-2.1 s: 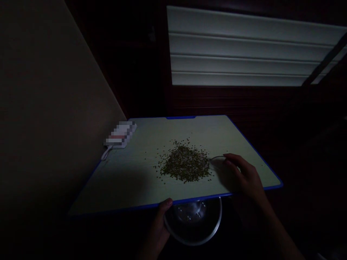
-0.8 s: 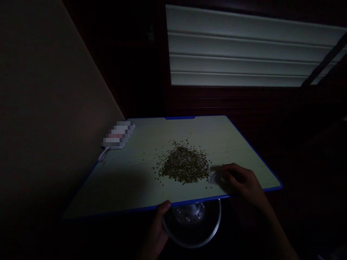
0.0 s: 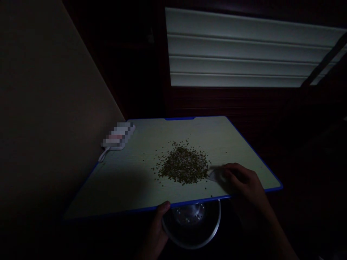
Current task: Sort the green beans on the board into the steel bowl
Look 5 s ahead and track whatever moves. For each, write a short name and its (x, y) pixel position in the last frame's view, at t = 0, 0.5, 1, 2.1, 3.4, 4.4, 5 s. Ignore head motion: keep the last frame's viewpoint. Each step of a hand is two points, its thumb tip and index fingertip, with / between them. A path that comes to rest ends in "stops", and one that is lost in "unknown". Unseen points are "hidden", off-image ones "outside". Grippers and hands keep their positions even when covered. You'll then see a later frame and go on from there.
small clear plastic lid: (217, 173) (211, 184) (215, 186) (212, 185) (211, 187) (210, 188) (199, 181)
right hand: (227, 174)/(222, 170) (223, 182)/(216, 179) (225, 181)/(220, 180) (224, 183)/(218, 180) (222, 185)/(216, 183) (222, 186)/(215, 186) (212, 178)/(204, 175)

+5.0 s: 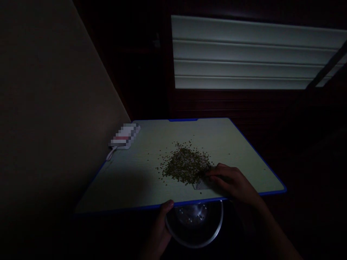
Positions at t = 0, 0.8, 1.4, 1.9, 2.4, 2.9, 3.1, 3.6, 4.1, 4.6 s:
small clear plastic lid: (202, 183) (203, 190) (220, 168) (221, 171) (220, 173) (220, 179) (215, 182) (204, 186) (218, 184) (217, 190)
left hand: (174, 202)/(177, 198) (175, 202)/(177, 203) (174, 202)/(177, 201) (173, 203)/(175, 197) (174, 202)/(176, 201) (174, 203)/(173, 205) (174, 202)/(176, 203) stops
right hand: (214, 180)/(207, 177) (213, 189)/(205, 185) (230, 165)/(228, 163) (228, 171)/(226, 169) (228, 173)/(225, 170) (227, 177)/(224, 174) (223, 180)/(219, 176) (214, 181)/(209, 179) (227, 182)/(222, 180) (225, 188)/(221, 188)

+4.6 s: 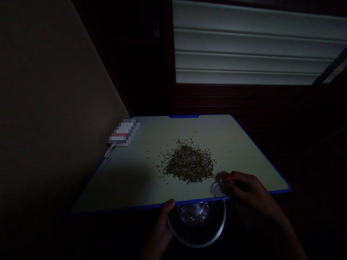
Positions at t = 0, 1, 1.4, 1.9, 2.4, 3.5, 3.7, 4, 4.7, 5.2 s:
small clear plastic lid: (220, 188) (223, 168) (221, 172) (219, 180) (217, 184) (216, 188) (215, 189) (215, 189) (225, 160) (223, 162)
right hand: (227, 187)/(224, 186) (230, 165)/(226, 164) (228, 169)/(224, 167) (226, 174)/(221, 173) (225, 177)/(220, 177) (224, 183)/(219, 184) (224, 184)/(218, 185) (224, 187)/(218, 185) (237, 164)/(233, 154) (237, 166)/(231, 158)

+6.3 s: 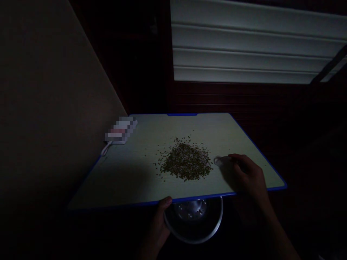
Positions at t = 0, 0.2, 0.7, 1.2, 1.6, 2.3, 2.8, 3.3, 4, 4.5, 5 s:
small clear plastic lid: (223, 162) (221, 168) (221, 164) (221, 167) (217, 175) (212, 185) (212, 184) (219, 165) (218, 171) (216, 179) (214, 182)
right hand: (234, 165)/(230, 158) (231, 169)/(226, 165) (230, 166)/(225, 160) (230, 169)/(226, 165) (225, 175)/(220, 172) (222, 186)/(216, 184) (222, 184)/(216, 182) (228, 167)/(223, 164) (227, 172)/(222, 169) (224, 178)/(219, 177) (224, 180)/(218, 179)

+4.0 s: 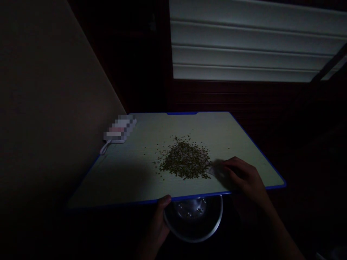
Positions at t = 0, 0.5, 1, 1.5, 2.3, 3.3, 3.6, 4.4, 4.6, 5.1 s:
small clear plastic lid: (217, 170) (215, 178) (213, 182) (215, 173) (211, 185) (208, 184) (201, 183) (209, 179) (207, 181) (213, 175)
right hand: (226, 171)/(221, 168) (222, 177)/(218, 176) (223, 179)/(217, 178) (223, 174)/(218, 170) (222, 185)/(216, 184) (221, 183)/(213, 181) (214, 183)/(205, 181) (218, 179)/(213, 178) (217, 182)/(211, 181) (220, 175)/(216, 174)

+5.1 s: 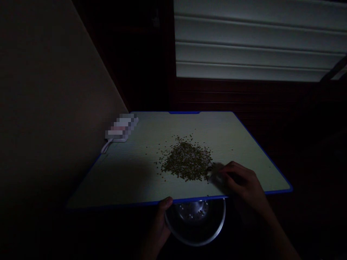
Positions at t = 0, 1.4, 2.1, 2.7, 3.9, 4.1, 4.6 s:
small clear plastic lid: (216, 177) (209, 187) (216, 176) (214, 179) (213, 182) (215, 180) (212, 186)
right hand: (224, 177)/(219, 176) (220, 187)/(214, 186) (222, 175)/(217, 173) (224, 178)/(219, 177) (224, 180)/(219, 181) (224, 178)/(220, 178) (222, 183)/(217, 185)

